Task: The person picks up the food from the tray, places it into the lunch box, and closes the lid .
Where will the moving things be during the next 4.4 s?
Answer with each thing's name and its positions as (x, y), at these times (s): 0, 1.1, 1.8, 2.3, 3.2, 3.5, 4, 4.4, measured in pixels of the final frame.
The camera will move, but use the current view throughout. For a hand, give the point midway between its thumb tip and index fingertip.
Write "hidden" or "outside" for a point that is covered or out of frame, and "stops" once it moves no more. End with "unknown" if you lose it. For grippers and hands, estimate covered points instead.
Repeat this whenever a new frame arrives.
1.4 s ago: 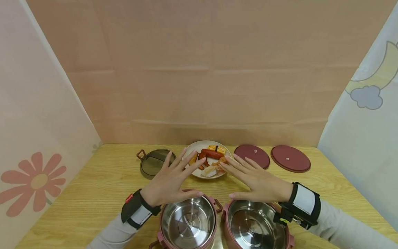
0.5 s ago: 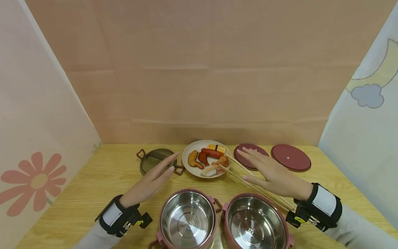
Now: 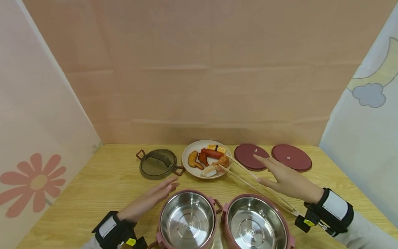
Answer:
cream serving tongs: (257, 186) (257, 186) (256, 183) (256, 183) (255, 173) (254, 171) (250, 166) (247, 164)
left hand: (176, 183) (184, 192) stops
right hand: (260, 170) (259, 186) (257, 185) (257, 182) (257, 175) (256, 172) (249, 168) (246, 165)

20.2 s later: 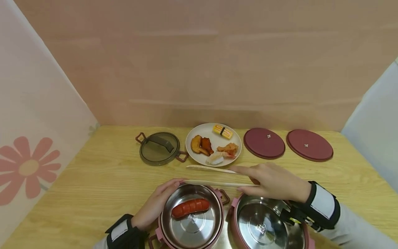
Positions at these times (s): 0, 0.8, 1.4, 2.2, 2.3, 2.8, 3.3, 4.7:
cream serving tongs: (240, 179) (253, 160) (258, 160) (251, 155) (252, 155) (252, 156) (258, 154) (252, 214)
toy shrimp sushi: (216, 158) (216, 158) (216, 158) (216, 158) (216, 158) (215, 157) (213, 153) (188, 222)
right hand: (237, 182) (251, 164) (257, 164) (251, 159) (252, 159) (255, 161) (262, 160) (244, 212)

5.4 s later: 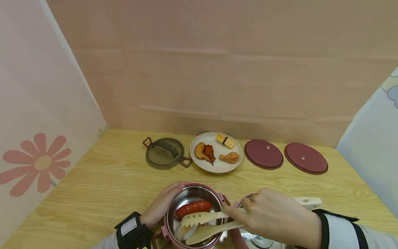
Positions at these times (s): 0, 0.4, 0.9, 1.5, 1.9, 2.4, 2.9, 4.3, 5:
cream serving tongs: (244, 216) (243, 216) (241, 215) (243, 215) (253, 211) (260, 195) (264, 181) (259, 157) (260, 159)
right hand: (239, 217) (235, 217) (232, 219) (236, 220) (245, 219) (254, 202) (258, 186) (260, 160) (262, 161)

